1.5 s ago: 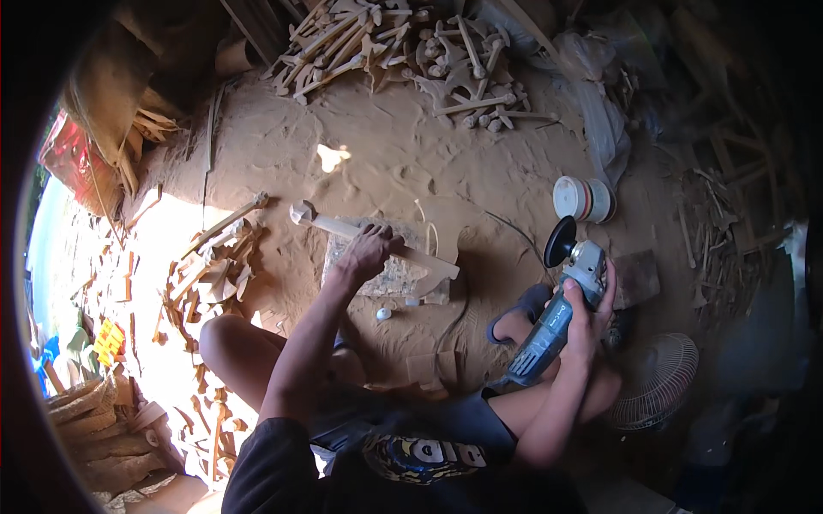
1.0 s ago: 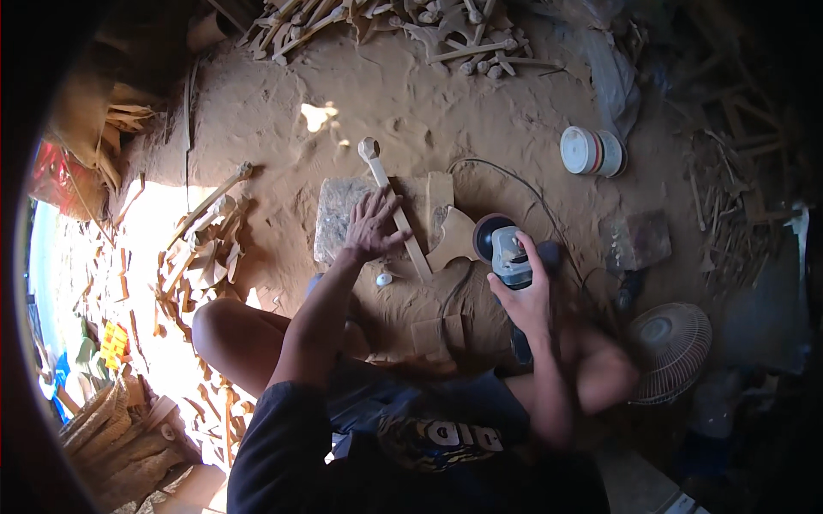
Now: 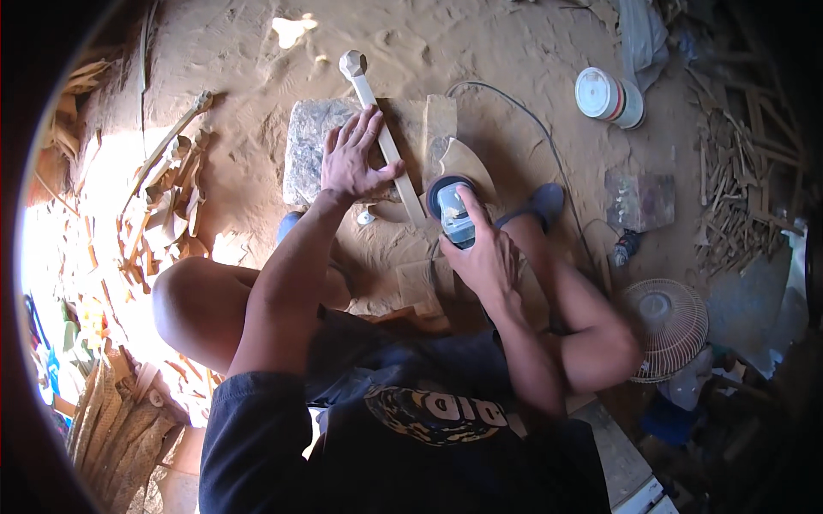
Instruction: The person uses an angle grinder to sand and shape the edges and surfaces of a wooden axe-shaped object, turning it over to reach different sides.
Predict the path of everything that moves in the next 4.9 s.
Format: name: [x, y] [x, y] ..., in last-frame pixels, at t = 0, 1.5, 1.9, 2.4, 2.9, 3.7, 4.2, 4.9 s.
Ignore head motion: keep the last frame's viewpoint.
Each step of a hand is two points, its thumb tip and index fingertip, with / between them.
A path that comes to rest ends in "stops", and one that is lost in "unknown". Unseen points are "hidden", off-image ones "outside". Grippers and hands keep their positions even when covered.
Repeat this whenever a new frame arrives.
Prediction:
wooden axe: [405, 188] [405, 186] [405, 188] [403, 186] [403, 189] [402, 182] [413, 161] [409, 175]
blue angle grinder: [463, 234] [460, 230] [475, 221] [481, 208] [505, 227] [526, 255] [535, 249] [477, 149]
left hand: [401, 166]/[377, 111] [403, 165]/[379, 113] [401, 166]/[380, 114] [402, 166]/[379, 114] [400, 165]/[378, 113] [397, 169]/[394, 121] [397, 172]/[396, 155] [415, 190]/[410, 166]
right hand: [447, 241]/[465, 190] [438, 233]/[460, 180] [455, 217]/[481, 170] [457, 191]/[485, 145] [488, 212]/[521, 176] [514, 234]/[552, 208] [554, 226]/[550, 216] [449, 136]/[485, 100]

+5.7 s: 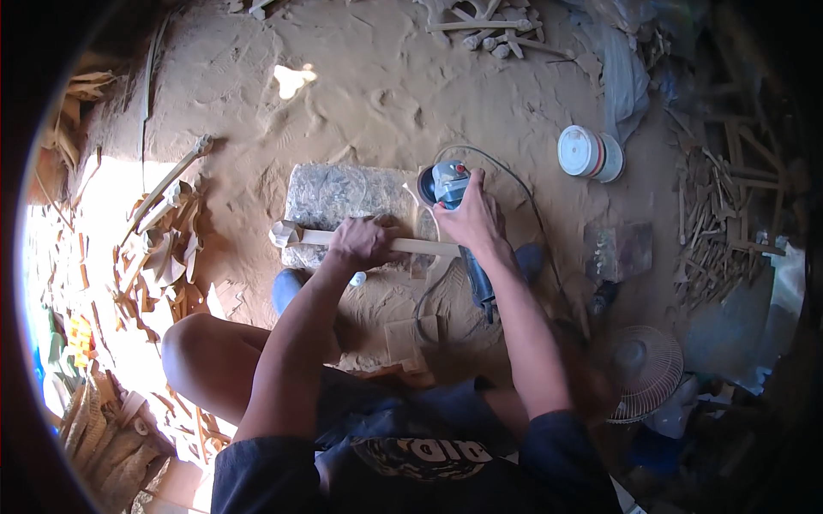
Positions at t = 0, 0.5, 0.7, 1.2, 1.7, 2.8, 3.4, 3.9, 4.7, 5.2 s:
wooden axe: [406, 245] [407, 246] [408, 248] [412, 224] stops
blue angle grinder: [462, 221] [454, 217] [481, 219] [539, 209] [475, 167] [470, 157] [498, 166] [477, 162] [492, 165] [585, 240]
left hand: [404, 256]/[399, 235] [406, 257]/[404, 236] [400, 260]/[399, 238] [412, 236]/[401, 218] [411, 237]/[407, 221] [413, 238]/[408, 222] [412, 237]/[403, 223] stops
right hand: [442, 206]/[476, 177] [435, 200]/[470, 169] [463, 200]/[498, 180] [519, 184]/[554, 164] [444, 154]/[462, 114] [444, 152]/[456, 110] [472, 147]/[495, 114] [452, 146]/[471, 114] [468, 146]/[494, 119] [565, 217]/[597, 184]

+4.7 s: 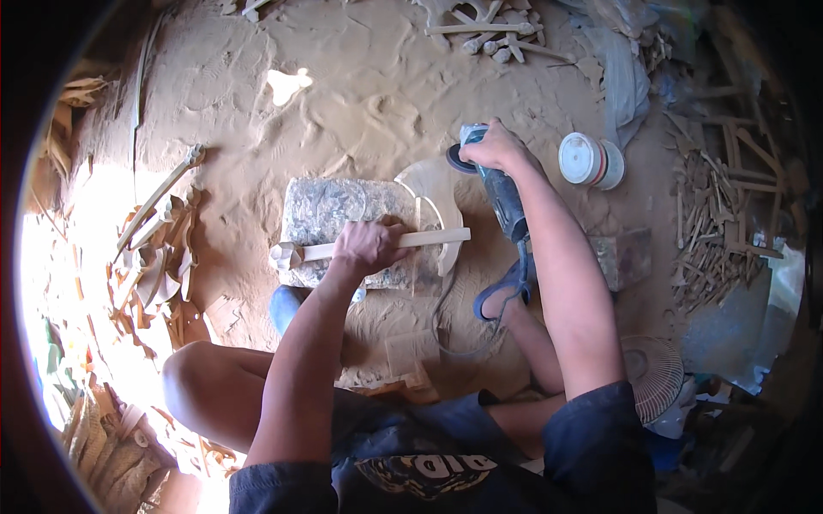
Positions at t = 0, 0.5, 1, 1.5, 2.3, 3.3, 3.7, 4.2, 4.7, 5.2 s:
wooden axe: [414, 239] [417, 237] [408, 248] [390, 225] [356, 254] [379, 229] [391, 250] [395, 254] [399, 249] [395, 248]
blue angle grinder: [494, 177] [591, 258] [605, 352] [606, 359] [597, 359] [537, 349] [504, 344] [494, 337] [474, 334] [486, 332]
left hand: [411, 252]/[403, 237] [411, 252]/[402, 232] [392, 247]/[394, 231] [356, 218]/[375, 206] [373, 223]/[374, 209] [384, 202]/[383, 196] [399, 217]/[389, 217] [396, 225]/[388, 221] [391, 210]/[381, 218] [392, 201]/[375, 214]
right hand: [470, 159]/[495, 128] [571, 235]/[603, 199] [623, 334]/[648, 310] [631, 340]/[654, 320] [619, 341]/[639, 316] [556, 326]/[539, 321] [507, 321]/[530, 294] [492, 309]/[498, 290] [482, 301]/[472, 303] [488, 302]/[485, 287]

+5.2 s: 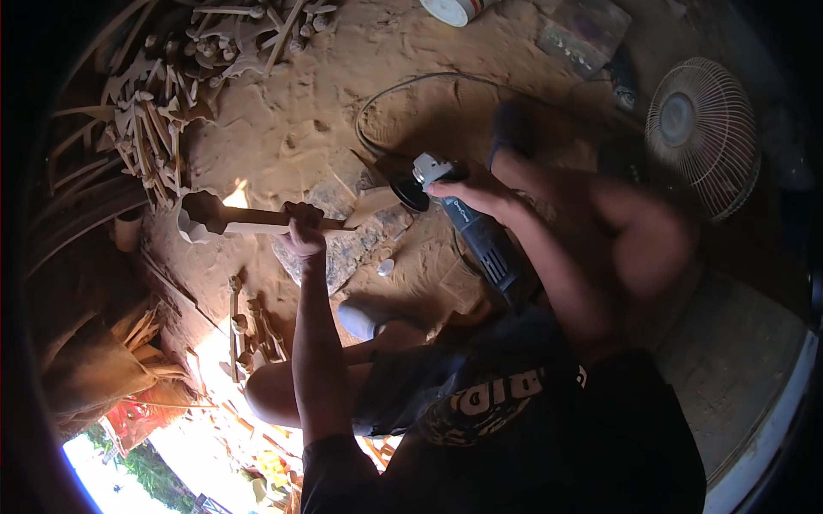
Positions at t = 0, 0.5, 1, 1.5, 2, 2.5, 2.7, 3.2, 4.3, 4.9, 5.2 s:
wooden axe: [334, 225] [313, 222] [196, 301] [270, 273] [348, 248] [365, 242] [365, 243] [365, 243] [367, 241] [368, 239] [374, 237]
blue angle grinder: [465, 216] [469, 216] [475, 191] [480, 192] [474, 184] [418, 183] [414, 192] [465, 211] [466, 223] [373, 184] [357, 211]
left hand: [296, 206]/[299, 222] [264, 223]/[269, 237] [167, 386]/[179, 364] [209, 240]/[224, 257] [314, 208]/[321, 211] [317, 208]/[325, 212] [317, 209]/[324, 212] [317, 208]/[325, 212] [316, 208]/[324, 212] [318, 202]/[323, 207] [325, 203]/[330, 203]
right hand: [428, 193]/[430, 182] [443, 184]/[446, 193] [484, 141]/[452, 159] [486, 157]/[453, 156] [455, 177]/[449, 146] [385, 199]/[389, 141] [382, 207]/[388, 150] [427, 216]/[446, 163] [429, 227]/[453, 175] [375, 201]/[349, 155] [364, 217]/[330, 186]

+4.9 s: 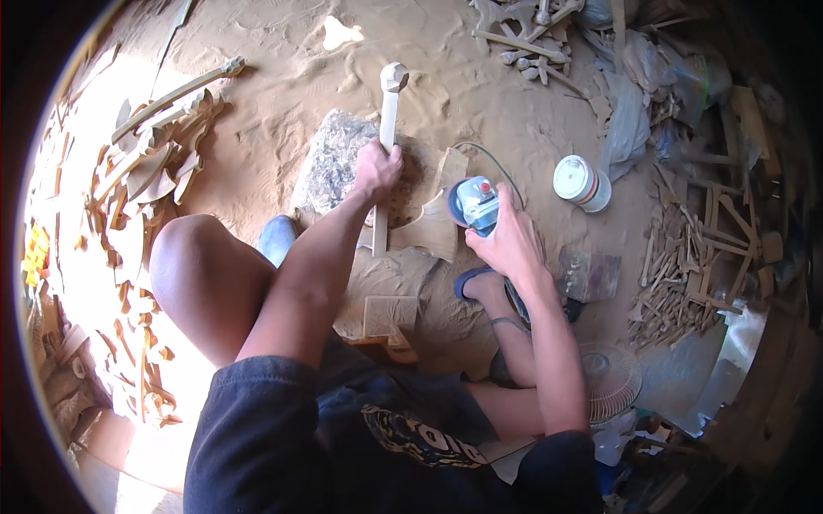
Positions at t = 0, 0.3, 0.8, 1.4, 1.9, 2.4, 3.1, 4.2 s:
blue angle grinder: [489, 226] [456, 218] [459, 213] [461, 208] [473, 230] [430, 256] [424, 256] [459, 225]
right hand: [476, 234]/[503, 193] [455, 228]/[466, 181] [458, 223]/[474, 179] [457, 223]/[469, 171] [463, 242]/[493, 192] [423, 270]/[446, 217] [418, 271]/[439, 219] [461, 240]/[477, 194]

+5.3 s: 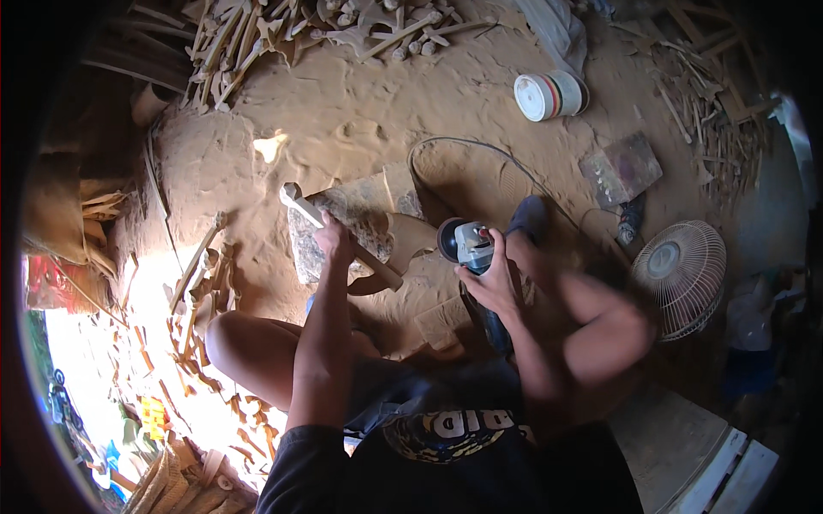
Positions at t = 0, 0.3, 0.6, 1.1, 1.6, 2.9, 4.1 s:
blue angle grinder: [478, 267] [475, 270] [484, 270] [483, 270] [446, 286] [447, 268] [453, 269]
right hand: [464, 267]/[496, 226] [460, 267]/[490, 229] [464, 265]/[497, 228] [465, 269]/[499, 231] [431, 295]/[453, 246] [433, 275]/[461, 231] [438, 275]/[469, 233]

